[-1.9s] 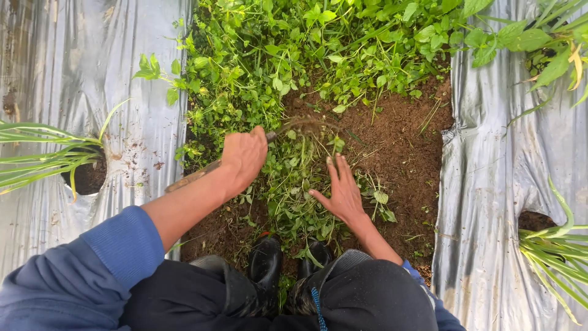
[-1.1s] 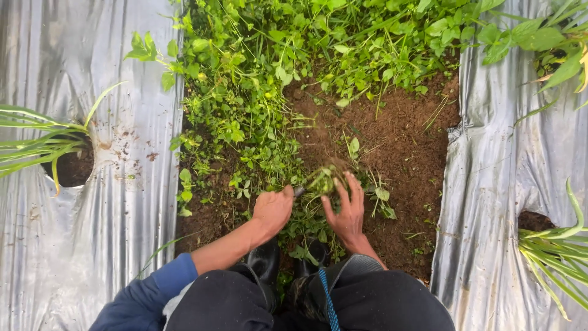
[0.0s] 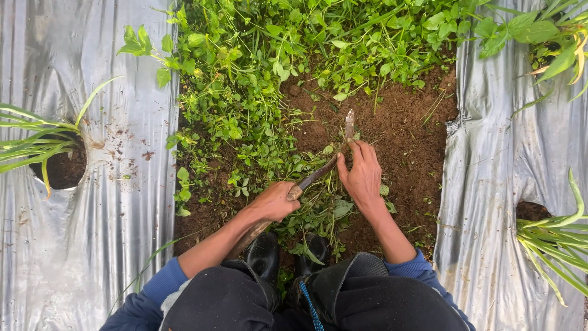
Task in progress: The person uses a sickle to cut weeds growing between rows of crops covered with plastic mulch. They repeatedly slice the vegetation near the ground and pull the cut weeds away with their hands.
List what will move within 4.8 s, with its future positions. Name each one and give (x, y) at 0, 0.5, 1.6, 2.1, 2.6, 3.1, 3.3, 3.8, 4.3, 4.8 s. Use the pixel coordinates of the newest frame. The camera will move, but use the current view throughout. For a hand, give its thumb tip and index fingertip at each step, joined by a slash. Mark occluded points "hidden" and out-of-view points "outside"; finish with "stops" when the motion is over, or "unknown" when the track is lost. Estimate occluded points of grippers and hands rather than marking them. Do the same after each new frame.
sickle with wooden handle: (308, 181) (283, 151) (312, 177) (284, 144) (244, 166) (274, 180) (284, 171) (250, 208) (272, 191) (267, 196)
left hand: (296, 206)/(294, 203) (282, 171)/(280, 164) (307, 198)/(301, 195) (282, 171)/(277, 160) (247, 187)/(233, 172) (266, 197)/(262, 189) (279, 186)/(270, 184) (251, 215)/(246, 227) (275, 201)/(270, 213) (269, 203)/(267, 215)
right hand: (340, 154)/(348, 144) (355, 168)/(359, 165) (351, 143)/(355, 130) (338, 158)/(338, 153) (293, 191)/(300, 175) (340, 209)/(345, 208) (321, 206)/(330, 194) (322, 199)/(335, 197) (320, 202)/(336, 201) (320, 200)/(336, 201)

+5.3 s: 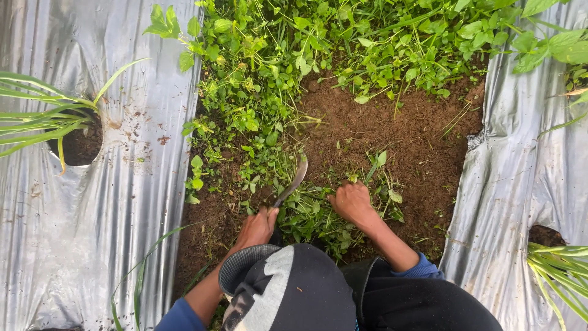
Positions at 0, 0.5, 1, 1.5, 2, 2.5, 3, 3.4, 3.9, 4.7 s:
sickle with wooden handle: (278, 201) (263, 211) (251, 209) (280, 215) (281, 223) (254, 175) (284, 192) (255, 191) (251, 190) (274, 213)
left hand: (281, 207)/(273, 213) (264, 216)/(256, 222) (251, 221)/(241, 229) (268, 219)/(266, 239) (273, 232)/(264, 230) (260, 202)/(248, 192) (276, 206)/(269, 202) (250, 212)/(242, 201) (253, 219)/(243, 206) (264, 225)/(258, 222)
right hand: (328, 200)/(344, 202) (327, 199)/(343, 201) (326, 198)/(342, 202) (333, 187)/(336, 182) (326, 181)/(330, 167) (353, 164)/(360, 153) (356, 129)/(364, 119) (340, 161)/(344, 152) (302, 159)/(313, 151) (358, 148)/(364, 150)

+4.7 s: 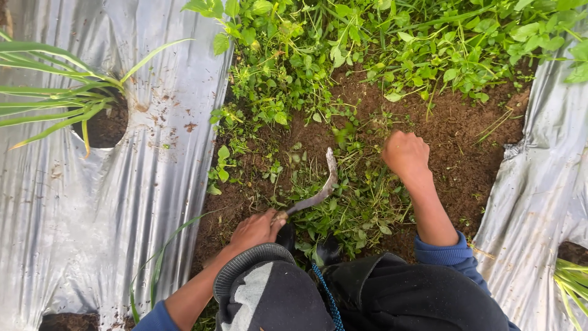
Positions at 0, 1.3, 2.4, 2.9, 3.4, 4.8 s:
sickle with wooden handle: (293, 210) (266, 223) (283, 187) (288, 153) (270, 167) (162, 191)
left hand: (283, 221)/(275, 217) (264, 229)/(254, 234) (288, 210)/(279, 198) (286, 174)/(278, 167) (267, 192)/(262, 184) (164, 217)/(151, 214)
right hand: (384, 149)/(389, 151) (371, 147)/(382, 140) (384, 135)/(387, 124) (345, 95)/(346, 81) (321, 118)/(323, 111) (246, 118)/(236, 102)

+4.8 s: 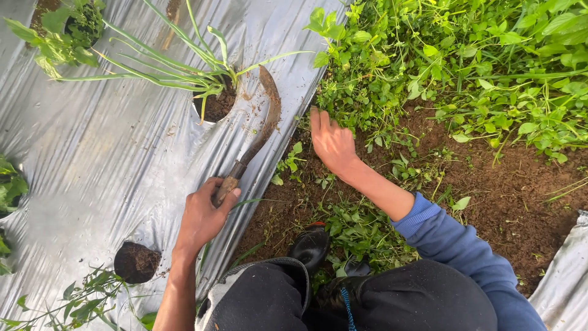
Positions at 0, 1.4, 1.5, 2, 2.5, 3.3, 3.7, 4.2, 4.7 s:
small broad-leaved weed: (292, 158) (292, 158) (288, 154) (345, 136) (367, 125) (390, 124) hidden hidden hidden
right hand: (320, 127)/(316, 111) (301, 165)/(297, 141) (287, 168)/(287, 146) (344, 141)/(341, 138) (349, 136)/(353, 130) (385, 134)/(394, 135) (343, 138)/(355, 132) (374, 128)/(384, 130) (340, 151)/(349, 148)

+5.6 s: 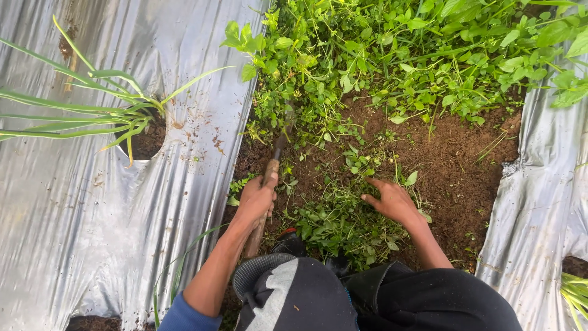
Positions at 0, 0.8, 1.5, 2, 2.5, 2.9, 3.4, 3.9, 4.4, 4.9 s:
sickle with wooden handle: (277, 154) (261, 176) (256, 164) (260, 179) (267, 177) (268, 173) (273, 168) (255, 187) (247, 209) (248, 204)
left hand: (272, 181)/(268, 185) (260, 208)/(250, 203) (260, 194)/(247, 194) (256, 211)/(247, 216) (259, 210)/(256, 215) (263, 204)/(259, 208) (265, 199)/(262, 204) (254, 220)/(254, 227) (247, 231)/(249, 237) (247, 233)/(246, 236)
right hand: (364, 202)/(366, 184) (365, 203)/(366, 186) (367, 197)/(365, 181) (361, 200)/(375, 198) (354, 191)/(359, 182) (348, 199)/(353, 202) (340, 196)/(339, 199) (341, 196)/(321, 190) (342, 198)/(324, 187) (317, 185)/(310, 172)

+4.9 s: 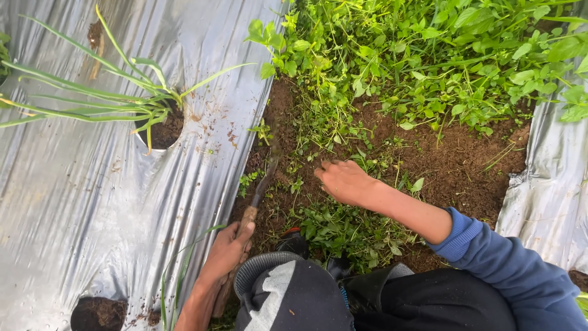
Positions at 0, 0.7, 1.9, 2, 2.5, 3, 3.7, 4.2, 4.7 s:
sickle with wooden handle: (255, 200) (259, 195) (248, 192) (249, 196) (247, 202) (246, 209) (259, 186) (304, 161) (310, 172)
tiny green weed sprig: (262, 131) (259, 117) (267, 129) (268, 129) (266, 133) (264, 137) hidden hidden hidden
left hand: (253, 227)/(251, 230) (254, 222)/(252, 231) (249, 221)/(248, 230) (249, 224)/(249, 234) (248, 232)/(244, 237) (248, 244)/(236, 244) (266, 218)/(253, 216) (303, 183)/(291, 179) (299, 188)/(298, 205)
right hand: (324, 184)/(318, 171) (262, 119)/(265, 105) (267, 133)/(275, 146) (268, 133)/(276, 151) (267, 141)/(277, 156) (268, 149)/(279, 165) (338, 205)/(349, 211) (350, 202)/(352, 192) (357, 200)/(363, 190)

